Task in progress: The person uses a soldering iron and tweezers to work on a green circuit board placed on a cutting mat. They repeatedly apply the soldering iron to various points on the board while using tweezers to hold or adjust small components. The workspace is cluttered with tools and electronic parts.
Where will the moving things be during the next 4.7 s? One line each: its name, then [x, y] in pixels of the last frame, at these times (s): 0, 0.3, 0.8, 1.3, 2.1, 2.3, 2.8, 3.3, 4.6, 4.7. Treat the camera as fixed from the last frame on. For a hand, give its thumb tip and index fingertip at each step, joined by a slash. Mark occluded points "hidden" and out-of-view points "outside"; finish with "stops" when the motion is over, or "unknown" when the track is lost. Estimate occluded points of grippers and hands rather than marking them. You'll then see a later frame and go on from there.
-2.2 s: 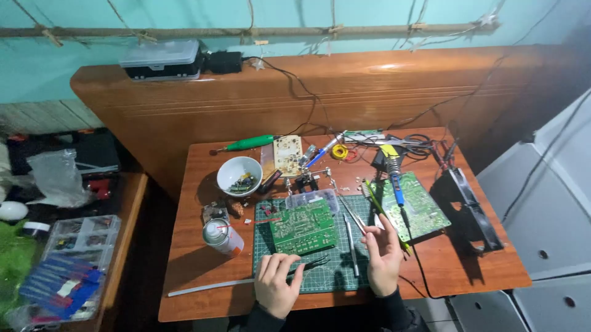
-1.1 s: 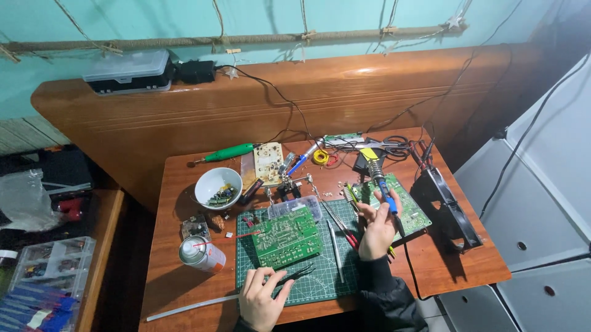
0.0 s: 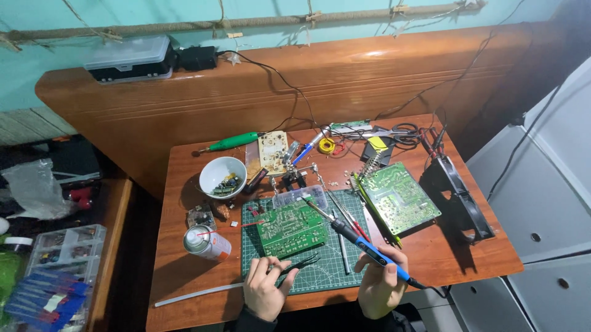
blue soldering iron: [358, 242] [338, 235] [342, 220] [340, 239] [344, 242] [345, 245] [346, 249] [352, 252] [353, 255] [351, 258]
black tweezers: [297, 266] [297, 264] [281, 259] [266, 254] [270, 245] [266, 249] [263, 251] [286, 251] [255, 256] [255, 253]
left hand: [296, 267]/[288, 264] [297, 266]/[289, 262] [271, 266]/[269, 264] [264, 259]/[262, 263] [278, 253]/[264, 251] [276, 254]/[262, 261] [262, 256]/[264, 246] [293, 251]/[288, 242] [259, 256]/[260, 254] [257, 256]/[258, 245]
right hand: [392, 264]/[379, 250] [363, 244]/[355, 235] [368, 235]/[352, 217] [373, 250]/[350, 225] [379, 254]/[347, 235] [364, 250]/[349, 239] [355, 249]/[345, 235] [357, 243]/[350, 241] [352, 243]/[347, 246] [350, 246]/[348, 250]

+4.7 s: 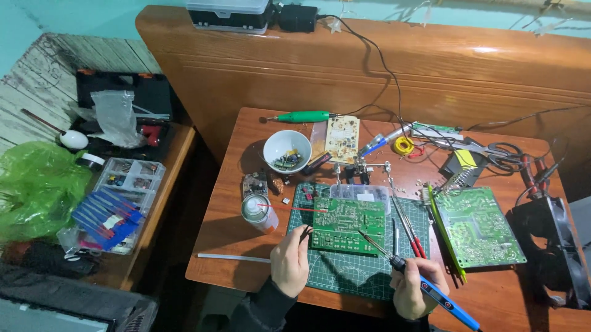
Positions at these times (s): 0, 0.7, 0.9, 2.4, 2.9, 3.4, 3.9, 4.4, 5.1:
blue soldering iron: [413, 275] [395, 274] [394, 275] [391, 276] [392, 277] [392, 276] [385, 277] [387, 270] [383, 277]
left hand: [306, 238]/[309, 227] [322, 237]/[308, 237] stops
right hand: [411, 261]/[406, 264] [394, 261]/[393, 274] [391, 262]/[392, 277] [387, 263]/[389, 277] [389, 263]/[392, 279] [387, 263]/[390, 274] [377, 267]/[382, 272] [380, 261]/[384, 260] [377, 267]/[382, 278]

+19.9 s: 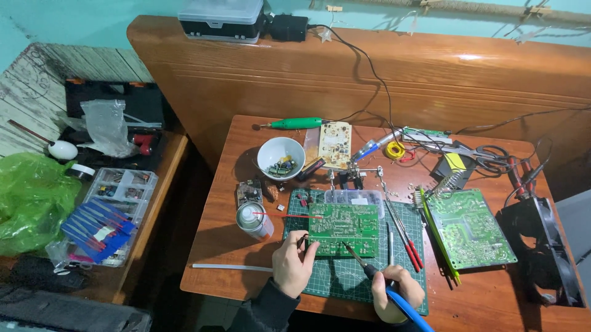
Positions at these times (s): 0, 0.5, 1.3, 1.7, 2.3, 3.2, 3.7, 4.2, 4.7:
blue soldering iron: [382, 284] [382, 284] [380, 285] [381, 285] [382, 285] [383, 285] [390, 286] [386, 285] [399, 287]
right hand: [378, 271]/[380, 282] [377, 270]/[379, 280] [374, 272]/[377, 281] [376, 272]/[379, 282] [377, 272]/[379, 281] [379, 272]/[380, 282] [386, 272]/[387, 283] [381, 272]/[383, 281] [399, 275]/[398, 283]

